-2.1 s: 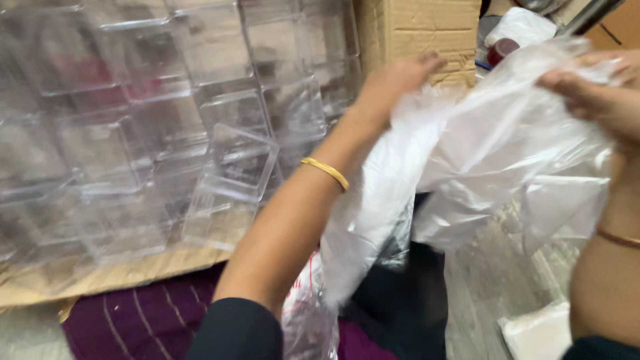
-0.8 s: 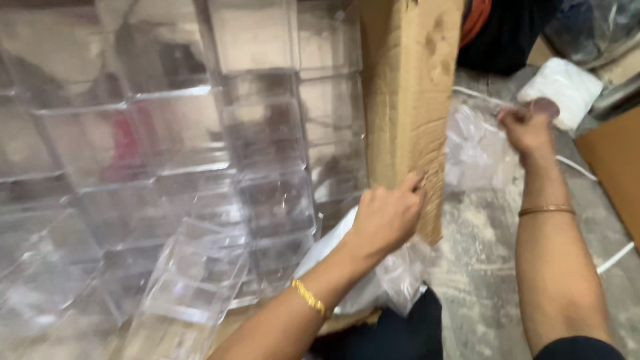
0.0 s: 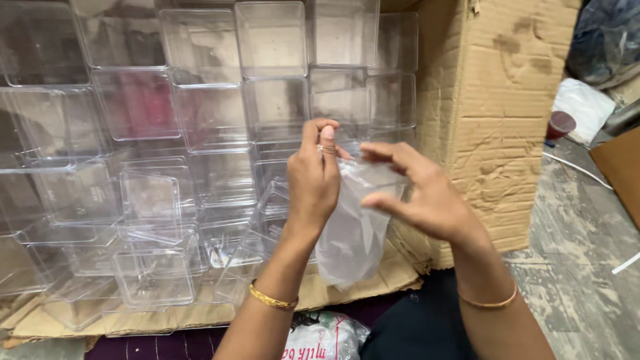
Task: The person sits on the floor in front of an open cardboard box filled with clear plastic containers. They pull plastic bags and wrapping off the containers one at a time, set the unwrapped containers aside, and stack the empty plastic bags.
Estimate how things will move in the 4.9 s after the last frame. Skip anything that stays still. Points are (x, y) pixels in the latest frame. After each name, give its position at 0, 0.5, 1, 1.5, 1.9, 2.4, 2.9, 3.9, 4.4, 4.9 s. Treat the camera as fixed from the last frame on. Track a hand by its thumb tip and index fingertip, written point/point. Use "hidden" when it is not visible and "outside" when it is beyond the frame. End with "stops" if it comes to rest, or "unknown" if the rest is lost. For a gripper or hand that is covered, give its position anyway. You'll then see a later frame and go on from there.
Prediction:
bunch of thin plastic bags: (352, 225) (359, 207) (348, 211) (292, 305) (269, 261) (283, 259) (258, 296) (254, 311) (252, 339) (257, 346)
clear plastic container: hidden hidden hidden hidden (287, 189) (314, 194) (340, 311) (377, 297) stops
clear plastic container: hidden hidden hidden hidden hidden hidden hidden hidden (261, 292) (267, 280)
thin clear plastic bag: hidden hidden hidden hidden hidden (313, 222) (329, 283) (384, 259) stops
left hand: (331, 127)/(334, 125) (360, 146)/(348, 146) (340, 161)/(347, 185) (275, 269)/(261, 269) (270, 175)/(259, 171) (279, 167)/(276, 169) (312, 191)/(302, 203) (256, 264)/(263, 241) (216, 284)/(232, 296) (223, 289)/(221, 280)
right hand: (374, 201)/(374, 156) (391, 148)/(382, 141) (398, 150)/(390, 144) (409, 255)/(397, 250) (318, 213)/(311, 202) (347, 165)/(339, 165) (324, 224)/(302, 221) (281, 258)/(278, 251) (290, 281)/(291, 300) (303, 283)/(290, 270)

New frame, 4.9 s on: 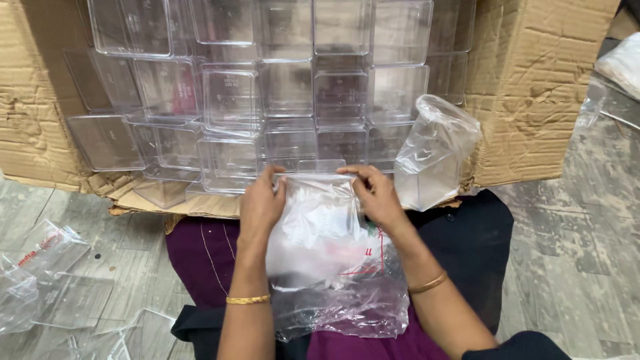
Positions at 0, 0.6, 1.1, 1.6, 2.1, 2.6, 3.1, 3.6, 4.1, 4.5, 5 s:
bunch of thin plastic bags: (312, 230) (322, 191) (279, 216) (274, 189) (277, 191) (278, 194) (271, 207) (232, 204) (100, 238) (192, 246) (192, 253)
clear plastic container: (322, 178) (349, 151) (355, 226) (373, 159) (346, 189) stops
clear plastic container: (231, 98) (231, 98) (231, 98) (231, 98) (231, 98) (231, 98) (231, 98) (231, 98) (231, 99) (245, 170) (262, 154)
thin clear plastic bag: (322, 205) (347, 166) (346, 188) (381, 145) (385, 150) stops
left hand: (285, 180)/(282, 176) (313, 128)/(321, 133) (325, 85)/(318, 88) (264, 111)/(282, 110) (238, 103)/(275, 114) (262, 137)/(252, 138) (236, 138)/(240, 156) (158, 136)/(171, 168) (135, 157)/(153, 149) (192, 181)/(255, 163) (201, 188)/(235, 171)
right hand: (354, 183)/(343, 171) (389, 126)/(369, 120) (365, 132)/(328, 147) (389, 107)/(382, 123) (279, 163)/(279, 146) (289, 144)/(285, 141) (276, 142)/(269, 138) (257, 99)/(260, 90) (246, 96)/(251, 65) (260, 146)/(252, 125) (290, 117)/(291, 98)

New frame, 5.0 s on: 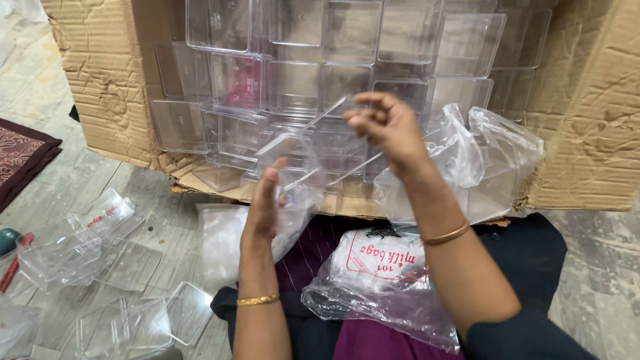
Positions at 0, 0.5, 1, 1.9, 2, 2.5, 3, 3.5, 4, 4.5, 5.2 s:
bunch of thin plastic bags: (245, 235) (275, 230) (276, 214) (285, 226) (286, 227) (291, 230) (286, 231) (247, 241) (265, 242) (277, 235) (286, 241)
clear plastic container: (320, 150) (290, 167) (298, 151) (303, 161) (304, 161) (304, 164) (304, 161) (312, 144) (335, 172) (330, 157) (341, 151)
left hand: (263, 176)/(289, 164) (235, 173)/(299, 181) (239, 148)/(296, 167) (263, 150)/(306, 163) (263, 150)/(302, 156) (269, 152)/(309, 167) (278, 142)/(290, 147) (321, 169)/(287, 146) (335, 199)/(309, 165) (283, 178)/(288, 175) (328, 186)/(332, 193)
right hand: (354, 118)/(356, 99) (311, 155)/(310, 142) (316, 185)/(320, 113) (325, 215)/(319, 115) (327, 217)/(319, 116) (329, 226)/(320, 121) (318, 213)/(330, 114) (333, 173)/(368, 93) (378, 143)/(349, 141) (357, 114)/(354, 133) (358, 134)/(360, 128)

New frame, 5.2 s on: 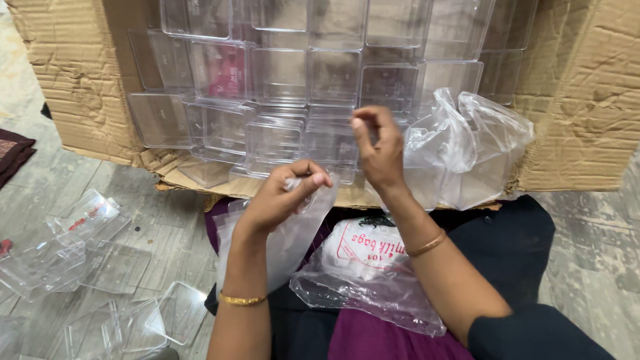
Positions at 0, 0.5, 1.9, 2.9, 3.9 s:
bunch of thin plastic bags: (280, 235) (283, 200) (296, 212) (247, 234) (301, 209)
clear plastic container: (332, 140) (333, 144) (346, 151) (372, 234) (437, 132)
thin clear plastic bag: hidden hidden (345, 162) (353, 233) (450, 115)
left hand: (321, 177)/(325, 184) (290, 142)/(291, 143) (306, 138)/(309, 128) (330, 135)/(330, 137) (307, 142)/(311, 140)
right hand: (350, 122)/(351, 116) (387, 120)/(373, 126) (385, 128)/(373, 120) (371, 155)/(351, 152) (343, 148)/(335, 142)

